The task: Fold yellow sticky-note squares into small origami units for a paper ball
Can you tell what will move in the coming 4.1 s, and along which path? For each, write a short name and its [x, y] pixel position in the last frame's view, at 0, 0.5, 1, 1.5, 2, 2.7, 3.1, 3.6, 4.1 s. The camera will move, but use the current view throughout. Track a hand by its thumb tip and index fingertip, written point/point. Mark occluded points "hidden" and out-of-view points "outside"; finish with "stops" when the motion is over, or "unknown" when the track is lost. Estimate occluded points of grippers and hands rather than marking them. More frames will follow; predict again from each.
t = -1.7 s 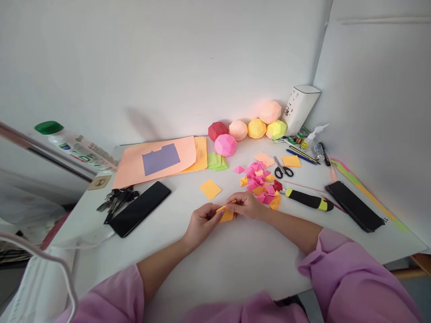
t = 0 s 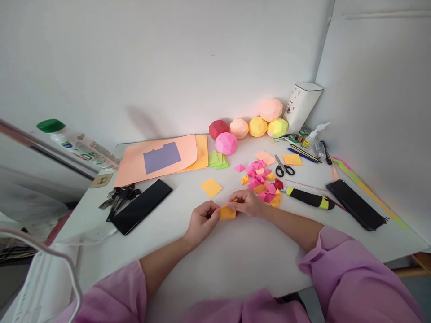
left hand: [220, 210]/[218, 216] [223, 209]/[223, 212] [225, 211]/[223, 216] [223, 210]/[220, 215] [220, 207]/[217, 213] [218, 205]/[223, 205] [224, 211]/[221, 198] [224, 210]/[223, 200] [225, 212]/[225, 200]
right hand: [227, 205]/[228, 207] [227, 206]/[228, 207] [228, 211]/[228, 212] [230, 203]/[230, 202] [230, 200]/[234, 201] [229, 201]/[227, 198] [228, 205]/[224, 201] [228, 203]/[233, 207] [228, 201]/[226, 204]

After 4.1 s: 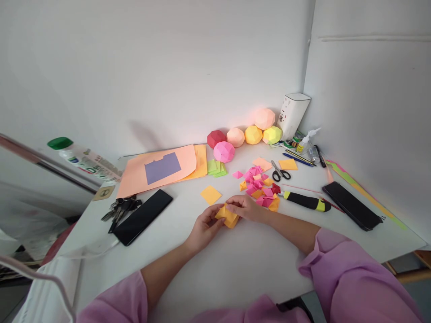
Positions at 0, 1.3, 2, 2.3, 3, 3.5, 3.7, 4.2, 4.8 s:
left hand: [224, 218]/[224, 206] [219, 212]/[213, 211] [223, 220]/[223, 205] [220, 218]/[220, 204] [220, 218]/[222, 203] [221, 218]/[223, 204] [222, 218]/[224, 205] [225, 218]/[228, 205] [225, 218]/[231, 212]
right hand: [227, 207]/[225, 210] [227, 214]/[229, 208] [226, 211]/[232, 213] [226, 216]/[229, 215] stops

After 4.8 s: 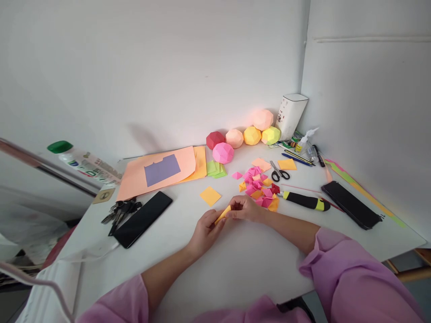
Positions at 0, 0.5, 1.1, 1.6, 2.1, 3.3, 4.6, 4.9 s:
left hand: [224, 218]/[230, 213] [224, 219]/[230, 218] [224, 220]/[229, 219] [224, 220]/[230, 220] [224, 220]/[230, 220] [224, 219]/[228, 223] [219, 214]/[223, 214] [219, 214]/[222, 217]

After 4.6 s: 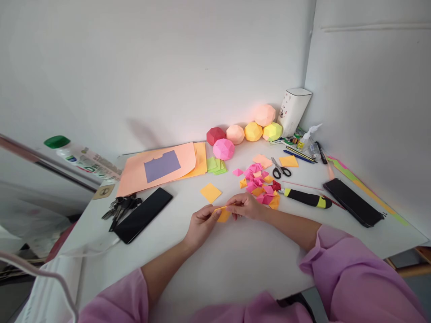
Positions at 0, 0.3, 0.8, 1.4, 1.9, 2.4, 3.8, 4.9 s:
left hand: [220, 211]/[224, 211] [220, 211]/[223, 213] [217, 209]/[216, 214] [223, 212]/[222, 216] [219, 210]/[219, 215] [220, 212]/[219, 218] [219, 211]/[222, 216] [221, 214]/[215, 207]

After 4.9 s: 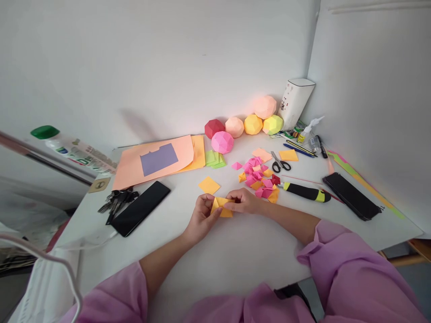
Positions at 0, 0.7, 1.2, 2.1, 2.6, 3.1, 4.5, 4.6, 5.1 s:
left hand: [220, 208]/[214, 201] [222, 210]/[224, 198] [223, 209]/[228, 202] [221, 208]/[225, 203] [221, 207]/[226, 204] [222, 205]/[222, 207] [217, 203]/[216, 206] [216, 202]/[215, 206] [218, 204]/[218, 204]
right hand: [224, 206]/[229, 208] [225, 205]/[225, 206] [225, 204]/[225, 201] [226, 202]/[225, 202] [227, 197]/[224, 200] [225, 202]/[222, 204] stops

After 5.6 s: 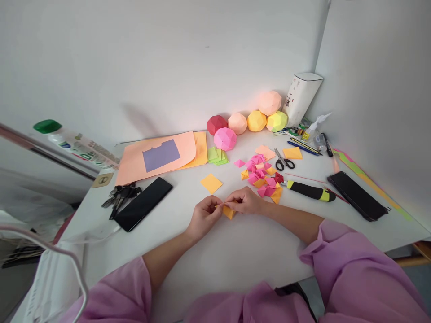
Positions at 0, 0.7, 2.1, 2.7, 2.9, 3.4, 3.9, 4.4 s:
yellow folded sticky-note square: [228, 211] [232, 211] [224, 200] [223, 205] [224, 207] stops
left hand: [224, 205]/[222, 208] [224, 205]/[222, 209] [219, 198]/[216, 192] [221, 201]/[217, 191] [222, 203]/[218, 191] [221, 203]/[222, 191] [224, 204]/[225, 194] [223, 204]/[225, 194]
right hand: [227, 205]/[226, 209] [230, 205]/[229, 207] [229, 195]/[224, 193] [228, 200]/[225, 197] stops

